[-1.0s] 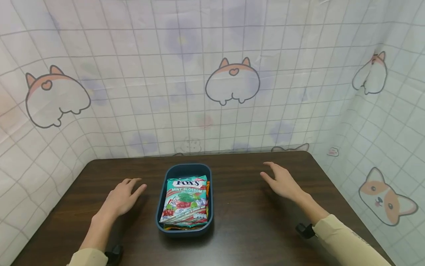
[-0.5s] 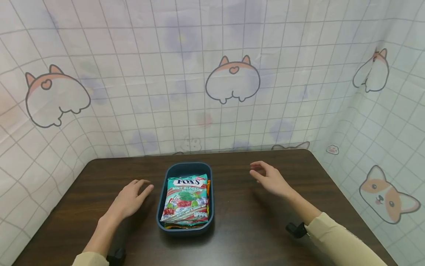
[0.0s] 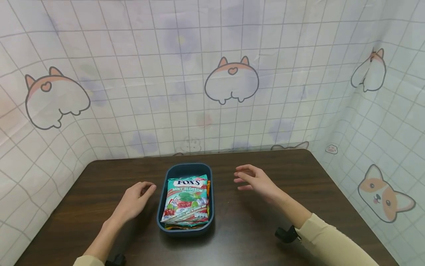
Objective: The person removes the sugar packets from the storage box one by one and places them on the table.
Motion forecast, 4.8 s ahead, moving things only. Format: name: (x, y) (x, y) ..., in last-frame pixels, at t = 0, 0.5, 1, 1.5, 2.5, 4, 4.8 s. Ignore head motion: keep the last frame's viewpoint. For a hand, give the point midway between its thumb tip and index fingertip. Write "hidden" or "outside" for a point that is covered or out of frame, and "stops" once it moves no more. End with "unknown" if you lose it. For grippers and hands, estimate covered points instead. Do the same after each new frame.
left hand: (156, 183) (160, 186) (164, 187) (165, 188) (164, 192) stops
right hand: (235, 170) (219, 173) (206, 177) (201, 179) (199, 178) (184, 188) (181, 189)

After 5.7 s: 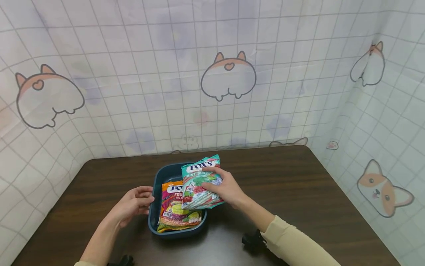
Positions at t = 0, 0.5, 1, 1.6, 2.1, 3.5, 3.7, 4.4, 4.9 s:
teal Fox's Mint Blossom candy packets: (202, 183) (217, 176) (223, 173) (223, 178) stops
right hand: (202, 175) (218, 168) (224, 166) (223, 170) (219, 172) (220, 163) (217, 164) (200, 176) (190, 177)

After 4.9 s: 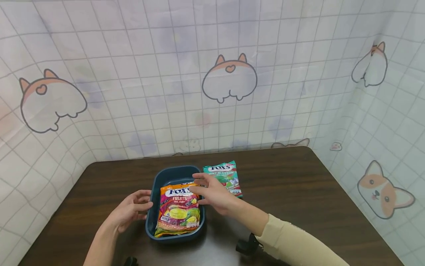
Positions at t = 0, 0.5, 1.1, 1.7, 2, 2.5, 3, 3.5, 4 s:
orange Fox's Fruits candy packets: (179, 209) (178, 209) (176, 207) (175, 206) (174, 206) (173, 205) (172, 204) (172, 203) (181, 194)
right hand: (191, 179) (181, 187) (185, 183) (180, 188) (178, 190) (176, 190) (171, 194) (171, 194) (181, 184)

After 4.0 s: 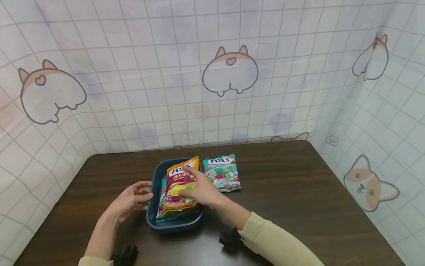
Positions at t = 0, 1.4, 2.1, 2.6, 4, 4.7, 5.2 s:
orange Fox's Fruits candy packets: (181, 186) (210, 176) (223, 173) (233, 174) (249, 170) (255, 169) (256, 171)
right hand: (182, 177) (210, 167) (224, 164) (233, 165) (249, 159) (254, 157) (254, 159)

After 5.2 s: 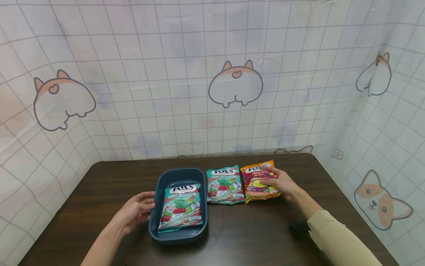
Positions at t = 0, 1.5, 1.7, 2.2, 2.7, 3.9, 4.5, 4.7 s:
right hand: (258, 170) (252, 171) (254, 169) (262, 162) (250, 161) (216, 176) (203, 179) (201, 180)

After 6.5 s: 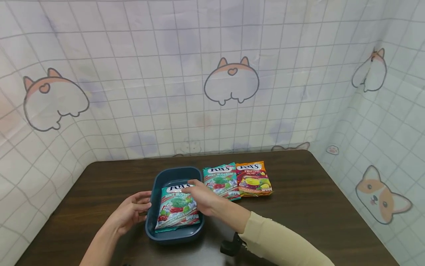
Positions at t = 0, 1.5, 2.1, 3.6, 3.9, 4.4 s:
right hand: (186, 183) (180, 184) (181, 184) (173, 191) stops

